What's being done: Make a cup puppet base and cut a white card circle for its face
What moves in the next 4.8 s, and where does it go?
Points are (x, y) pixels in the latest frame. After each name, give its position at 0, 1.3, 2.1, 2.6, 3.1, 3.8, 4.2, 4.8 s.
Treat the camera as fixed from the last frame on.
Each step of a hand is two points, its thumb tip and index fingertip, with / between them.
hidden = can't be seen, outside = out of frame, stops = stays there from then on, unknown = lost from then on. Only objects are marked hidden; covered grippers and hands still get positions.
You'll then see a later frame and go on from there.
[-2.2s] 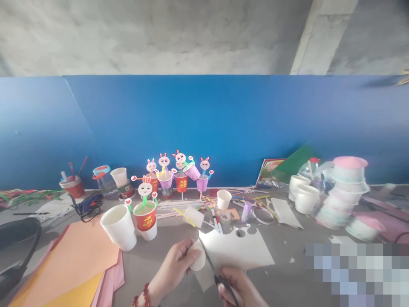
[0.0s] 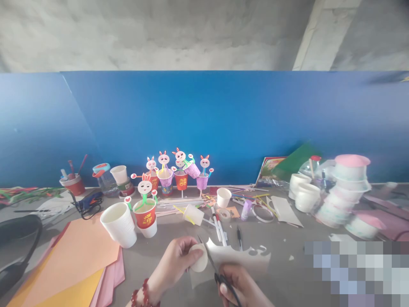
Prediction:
white card sheet with cutouts: (238, 260) (239, 260) (239, 264) (240, 265) (238, 256) (235, 249) (232, 247) (229, 233)
black-handled scissors: (217, 274) (219, 274) (219, 276) (219, 276) (219, 276) (219, 273) (219, 268) (251, 229)
right hand: (219, 284)/(224, 297) (223, 281)/(225, 293) (226, 283)/(228, 296) (227, 283)/(225, 293) (224, 285)/(226, 297) (225, 279)/(225, 293) (224, 274)/(226, 286) (241, 234)/(245, 224)

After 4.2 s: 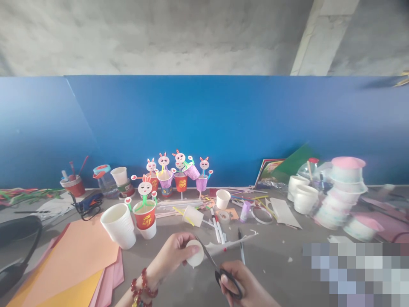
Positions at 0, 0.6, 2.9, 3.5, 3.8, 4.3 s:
white card circle: (195, 253) (195, 254) (194, 267) (194, 266) (199, 266) (201, 272)
white card sheet with cutouts: (229, 246) (225, 233) (271, 247) stops
black-handled scissors: (217, 269) (248, 230) (285, 260) (264, 243) (271, 251) (271, 251)
left hand: (200, 248)/(197, 252) (202, 247)/(196, 255) (197, 260)/(198, 264) (193, 258)/(197, 255) (198, 257)/(200, 258) (193, 284)/(203, 261)
right hand: (222, 275)/(224, 288) (239, 235)/(244, 225) (288, 269)/(292, 275) (260, 257)/(267, 262) (210, 268)/(211, 268) (209, 262)/(207, 265)

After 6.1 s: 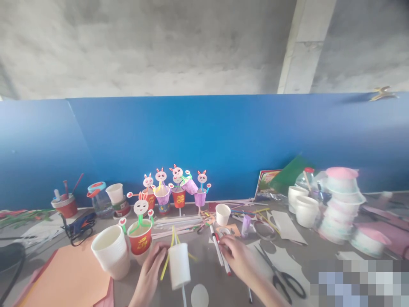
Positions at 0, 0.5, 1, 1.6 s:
white cup with yellow straws: (180, 263) (176, 264) (175, 257) (175, 253)
white marker with red ends: (224, 255) (217, 246) (214, 238) (212, 229)
white marker with dark tip: (217, 248) (213, 240) (198, 242) (197, 241)
left hand: (165, 247)/(169, 246) (169, 264)/(164, 247) (171, 268)/(175, 250) (170, 270)/(178, 256)
right hand: (222, 246)/(218, 251) (219, 256)/(212, 251) (205, 241)/(197, 235) (211, 250)/(204, 248)

